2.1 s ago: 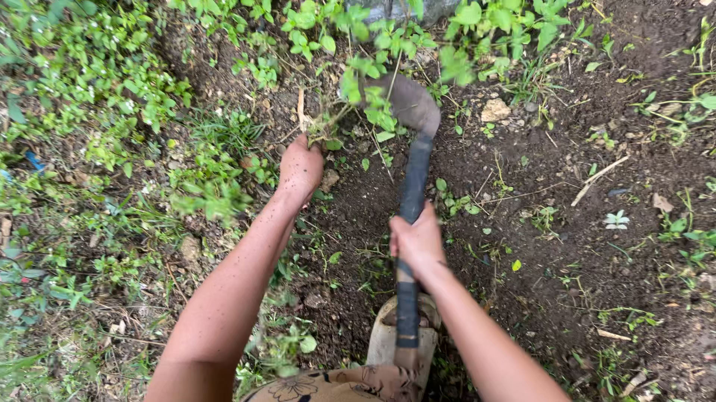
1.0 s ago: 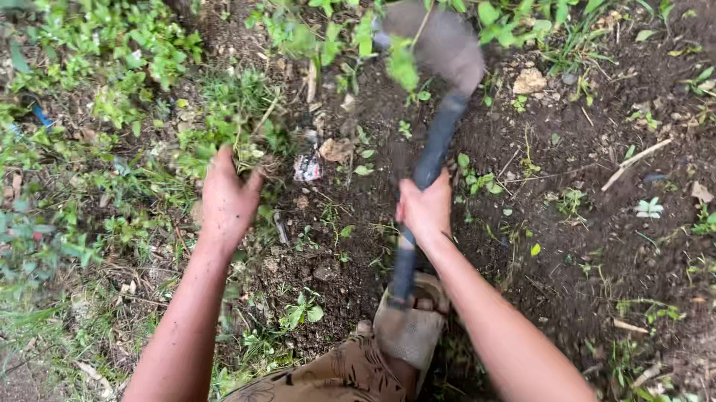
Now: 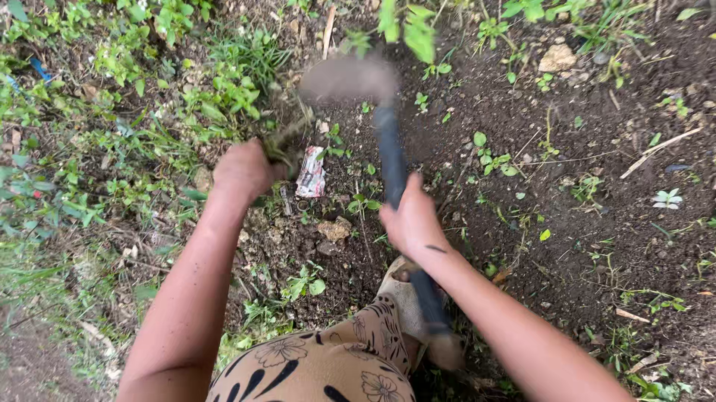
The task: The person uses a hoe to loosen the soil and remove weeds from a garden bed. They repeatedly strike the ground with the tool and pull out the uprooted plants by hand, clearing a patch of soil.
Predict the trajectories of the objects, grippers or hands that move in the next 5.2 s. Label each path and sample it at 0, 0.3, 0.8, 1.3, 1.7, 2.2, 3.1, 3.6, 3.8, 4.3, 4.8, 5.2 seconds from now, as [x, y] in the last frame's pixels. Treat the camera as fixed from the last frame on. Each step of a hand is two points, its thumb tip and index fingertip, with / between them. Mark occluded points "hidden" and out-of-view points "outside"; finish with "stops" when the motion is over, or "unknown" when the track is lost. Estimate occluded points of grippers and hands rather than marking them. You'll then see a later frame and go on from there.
hoe with curved blade and black-wrapped handle: [394, 173] [414, 161] [387, 148] [367, 152] [381, 184] [391, 207] [554, 241] [653, 187] outside outside outside [584, 223]
bunch of weeds with roots and long leafy stems: [280, 147] [263, 176] [233, 181] [228, 188] [150, 192] [225, 203] [326, 160] [483, 126] [514, 132] [459, 109] [428, 117] [547, 97]
red and white wrapper: [311, 172] [311, 172] [311, 172] [311, 172] [318, 228] [357, 281] stops
left hand: [281, 168]/[258, 156] [262, 205]/[233, 194] [245, 194]/[252, 201] [241, 200]/[249, 207] [174, 211]/[188, 216] [246, 222]/[235, 230] [332, 193]/[312, 174] [466, 158]/[454, 141] [489, 159]/[482, 143] [452, 136]/[444, 104] [419, 147]/[415, 125] [512, 118]/[537, 88]
right hand: [385, 203]/[402, 184] [403, 199]/[413, 176] [375, 190]/[386, 169] [349, 200]/[362, 177] [377, 222]/[387, 200] [394, 245]/[401, 218] [550, 283]/[555, 250] [614, 199]/[641, 192] [695, 180]/outside [679, 166]/[695, 166] [667, 172]/[674, 180] [553, 253]/[564, 231]

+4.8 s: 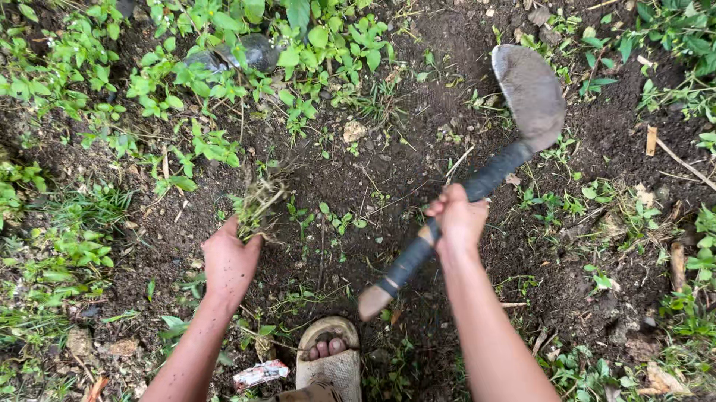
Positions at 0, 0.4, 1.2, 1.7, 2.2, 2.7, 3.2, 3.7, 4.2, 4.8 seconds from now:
hoe with curved blade and black-wrapped handle: [484, 181] [409, 249] [511, 165] [466, 199] [308, 228] [415, 154] [350, 208] [384, 253] stops
bunch of weeds with roots and long leafy stems: [255, 210] [322, 171] [254, 122] [263, 173] [277, 194] [198, 221] [256, 46] [213, 93] [180, 191] [520, 218]
glass bottle: [237, 56] [237, 56] [237, 56] [237, 56] [237, 56] [237, 56] [207, 65] [168, 77] [117, 92] hidden
left hand: [255, 237]/[247, 219] [304, 194]/[308, 169] [264, 126]/[273, 143] [267, 172]/[273, 186] [275, 194]/[279, 206] [201, 236]/[193, 228] [239, 65]/[237, 42] [233, 107]/[196, 33] [130, 91]/[129, 86] [328, 83]/[319, 38]
right hand: [445, 189]/[451, 194] [395, 283]/[401, 260] [493, 168]/[487, 162] [403, 243]/[414, 234] [299, 290]/[304, 270] [353, 199]/[370, 190] [341, 272]/[351, 258] [369, 321]/[378, 310] [375, 320]/[383, 296] [376, 321]/[378, 310]

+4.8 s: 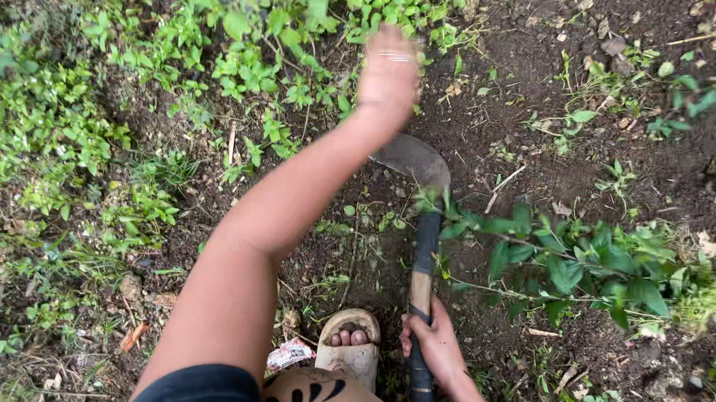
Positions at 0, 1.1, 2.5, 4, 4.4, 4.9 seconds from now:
hoe with curved blade and black-wrapped handle: [424, 259] [370, 167] [439, 203] [308, 171] [240, 196] [236, 157]
bunch of broad-leaved weeds: [375, 33] [296, 114] [236, 154] [151, 231] [134, 236] [124, 236]
left hand: [401, 84]/[401, 42] [289, 120]/[289, 124] [241, 169]/[222, 147] [177, 228]/[184, 236] [166, 242]/[176, 251] [162, 237]/[167, 244]
right hand: [408, 318]/[410, 307] [323, 226]/[333, 214] [414, 273]/[421, 262] [281, 250]/[288, 237] [245, 257]/[254, 243] [246, 220]/[254, 204]

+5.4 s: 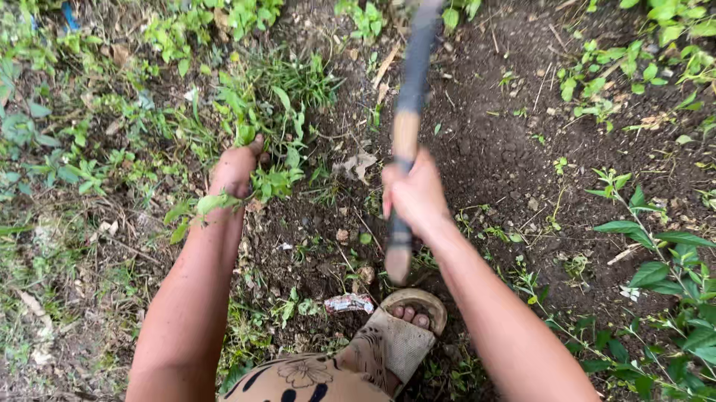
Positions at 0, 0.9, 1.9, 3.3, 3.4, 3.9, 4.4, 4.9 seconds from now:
hoe with curved blade and black-wrapped handle: [408, 106] [362, 224] [423, 180] [435, 296] [450, 303] [638, 209] [684, 249] [681, 235]
bunch of broad-leaved weeds: [244, 132] [231, 184] [224, 339] [224, 339] [224, 339] [224, 339] hidden hidden
left hand: [262, 142]/[267, 158] [244, 191]/[242, 198] [245, 224]/[222, 209] [304, 304]/[310, 267] [293, 321]/[300, 287] [382, 223]/[374, 165] [493, 99]/[494, 88] [642, 86]/[669, 41]
right hand: [388, 175]/[395, 165] [380, 289]/[384, 274] [408, 258]/[418, 244] [475, 386]/[473, 346] [490, 393]/[484, 352] [615, 282]/[650, 282] outside [690, 274]/[686, 274]

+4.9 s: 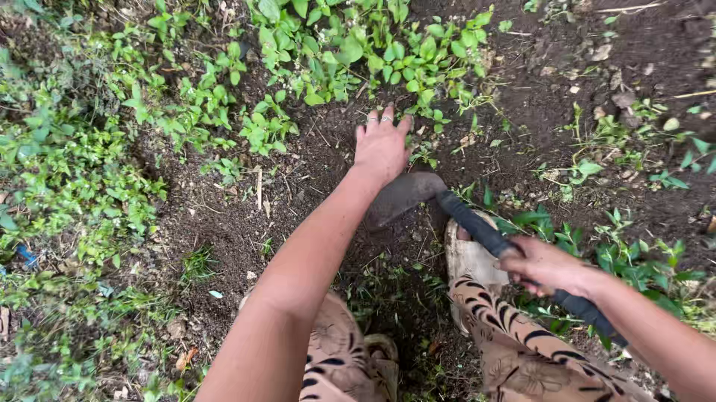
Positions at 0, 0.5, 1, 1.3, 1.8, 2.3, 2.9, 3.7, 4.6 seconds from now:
hoe with curved blade and black-wrapped handle: [487, 237] [574, 91] [610, 76] [568, 127] [551, 135] [543, 143] [576, 123] [523, 137] [523, 154]
small clump of thin-stemmed weeds: [442, 95] [442, 95] [414, 66] [430, 74] [461, 113] [454, 121] [468, 154] [427, 105] [431, 115]
left hand: [408, 150]/[408, 114] [406, 113]/[403, 101] [454, 72]/[449, 36] [437, 75]/[434, 74] [449, 112]/[447, 112] [449, 122]/[445, 127] [445, 141]/[444, 141] [406, 110]/[401, 111] [410, 119]/[406, 120]
right hand: [496, 268]/[503, 262] [535, 123]/[549, 116] [564, 107]/[587, 97] [549, 162]/[561, 147] [542, 169]/[551, 154] [526, 176]/[534, 169] [540, 156]/[553, 149] [522, 174]/[532, 156] [519, 192]/[525, 174]

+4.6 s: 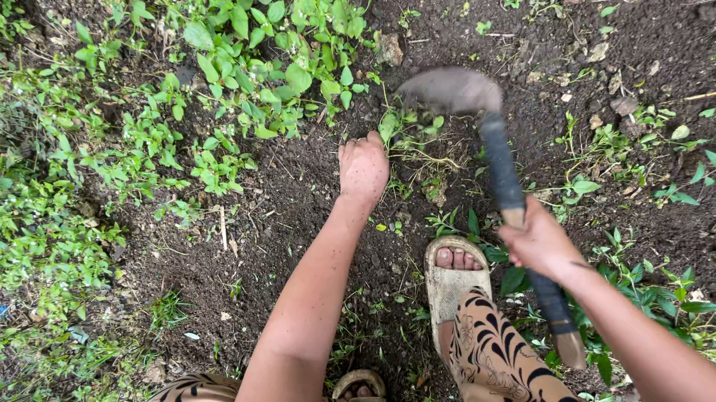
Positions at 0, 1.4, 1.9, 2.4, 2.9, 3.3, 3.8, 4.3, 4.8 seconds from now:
hoe with curved blade and black-wrapped handle: [506, 188] [512, 172] [469, 201] [464, 205] [506, 123] [474, 94] [482, 99] [454, 121] [481, 95]
small clump of thin-stemmed weeds: [405, 136] [393, 185] [354, 172] [382, 227] [351, 234] stops
leafy green weed sprigs: hidden hidden hidden [288, 94] [288, 94] [298, 95] [275, 148] [280, 144] [271, 154]
left hand: [378, 148]/[374, 148] [368, 210]/[366, 183] [345, 192]/[339, 179] [370, 245]/[379, 232] [381, 100]/[388, 80] [308, 106]/[306, 100] [323, 123]/[316, 123] [319, 138]/[311, 140] [311, 154]/[316, 162]
right hand: [502, 234]/[510, 210] [477, 223]/[499, 199] [475, 230]/[484, 205] [473, 248]/[477, 225] [488, 176]/[499, 157] [459, 146]/[460, 134] [428, 155]/[449, 141] [426, 194]/[432, 183] [434, 156]/[446, 145]

